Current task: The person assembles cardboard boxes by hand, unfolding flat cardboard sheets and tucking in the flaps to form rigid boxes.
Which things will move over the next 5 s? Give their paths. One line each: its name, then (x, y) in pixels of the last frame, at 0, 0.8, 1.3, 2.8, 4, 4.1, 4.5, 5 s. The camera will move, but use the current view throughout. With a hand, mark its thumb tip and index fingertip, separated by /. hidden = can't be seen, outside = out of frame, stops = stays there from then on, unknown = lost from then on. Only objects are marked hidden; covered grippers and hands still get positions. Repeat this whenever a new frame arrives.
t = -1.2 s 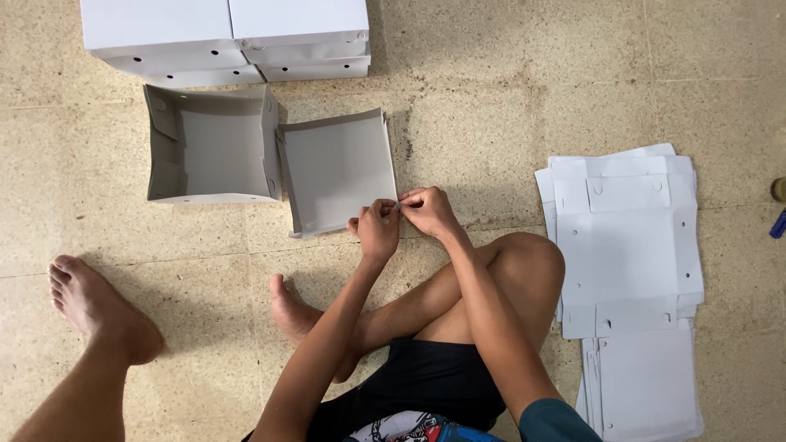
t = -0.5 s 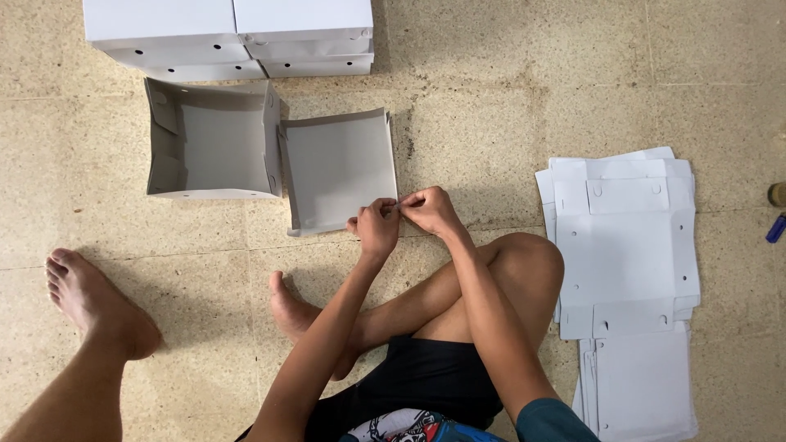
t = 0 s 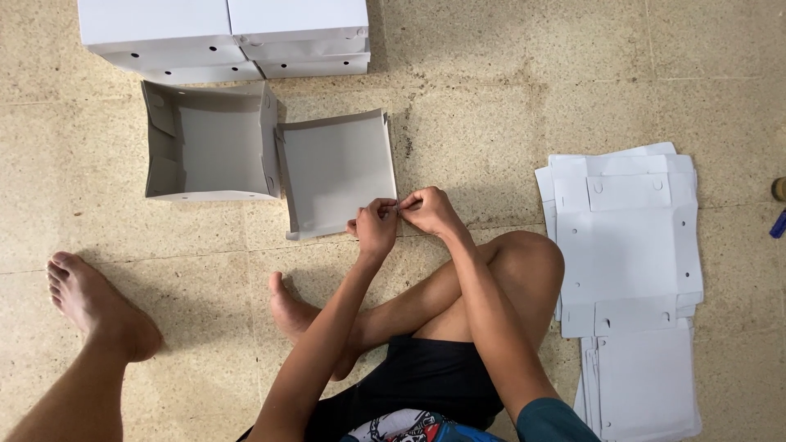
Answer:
shallow cardboard box lid: (336, 172) (363, 174) (370, 166) (362, 139) stops
left hand: (395, 212)/(396, 208) (400, 227)/(408, 225) (399, 227)/(403, 217) (343, 203)/(334, 194) (342, 202)/(336, 194) (341, 199)/(338, 191) (354, 201)/(344, 195) (362, 203)/(348, 196)
right hand: (398, 215)/(400, 209) (411, 189)/(420, 176) (424, 189)/(425, 178) (421, 178)/(435, 156) (419, 171)/(425, 153) stops

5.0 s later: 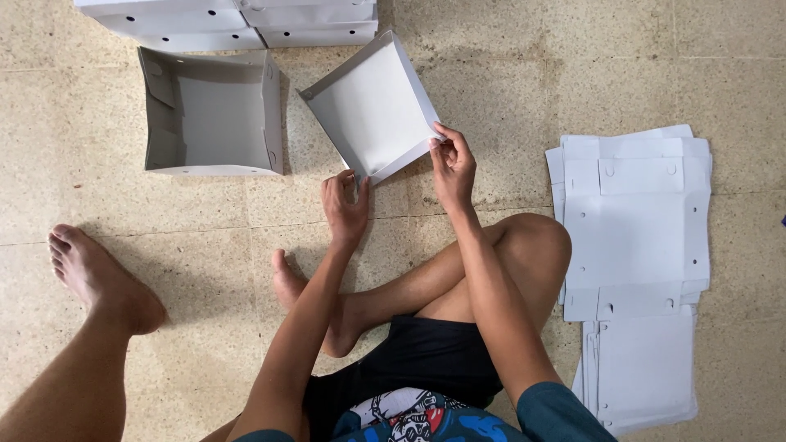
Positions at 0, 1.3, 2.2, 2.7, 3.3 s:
shallow cardboard box lid: (372, 108) (375, 116) (348, 160) (335, 179) (328, 184)
left hand: (368, 178)/(354, 170) (363, 177)/(358, 169) (413, 169)/(415, 148) (402, 157)/(406, 151) (401, 162)/(400, 156)
right hand: (431, 141)/(435, 123) (440, 135)/(443, 118) (409, 158)/(408, 135) (399, 166)/(402, 137) (399, 167)/(403, 149)

